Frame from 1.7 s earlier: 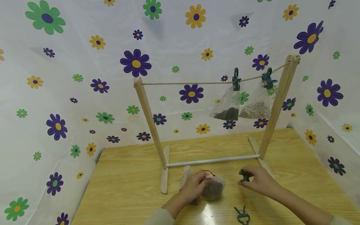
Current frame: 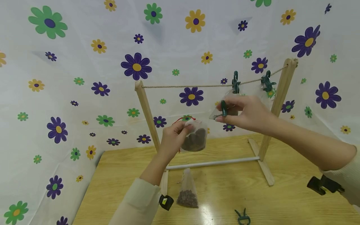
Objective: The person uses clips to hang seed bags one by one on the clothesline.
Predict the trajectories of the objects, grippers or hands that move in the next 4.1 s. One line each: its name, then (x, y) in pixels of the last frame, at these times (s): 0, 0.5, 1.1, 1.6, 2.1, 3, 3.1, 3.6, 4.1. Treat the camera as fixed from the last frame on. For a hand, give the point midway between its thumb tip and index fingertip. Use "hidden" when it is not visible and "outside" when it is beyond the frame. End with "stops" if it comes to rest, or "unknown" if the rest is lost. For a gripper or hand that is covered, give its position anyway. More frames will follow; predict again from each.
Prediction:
seed bag with red drawstring: (195, 136) (197, 121) (199, 111) stops
green plastic clip: (224, 109) (210, 79) (203, 79) (202, 84) (202, 85) (202, 88) stops
left hand: (186, 127) (189, 110) (190, 100) (190, 95) (189, 96) (179, 115) (178, 119) (174, 144) (176, 163)
right hand: (210, 116) (197, 87) (189, 78) (188, 82) (190, 88) (205, 105) (207, 111) (211, 146) (219, 168)

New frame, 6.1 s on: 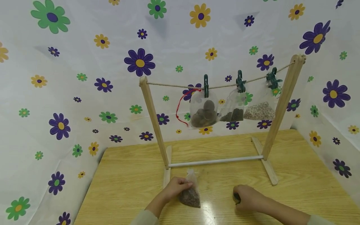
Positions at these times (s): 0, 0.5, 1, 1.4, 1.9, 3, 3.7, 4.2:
small bag of brown seeds: (191, 191) (187, 182) (180, 167) (180, 155) (178, 137) (172, 111) stops
green plastic clip: (237, 199) (228, 182) (223, 165) (216, 148) (200, 113) (170, 79) stops
left hand: (186, 180) (182, 171) (176, 159) (174, 146) (172, 131) (170, 102) stops
right hand: (229, 197) (214, 182) (209, 165) (202, 150) (188, 120) (160, 77) (159, 80) (160, 82)

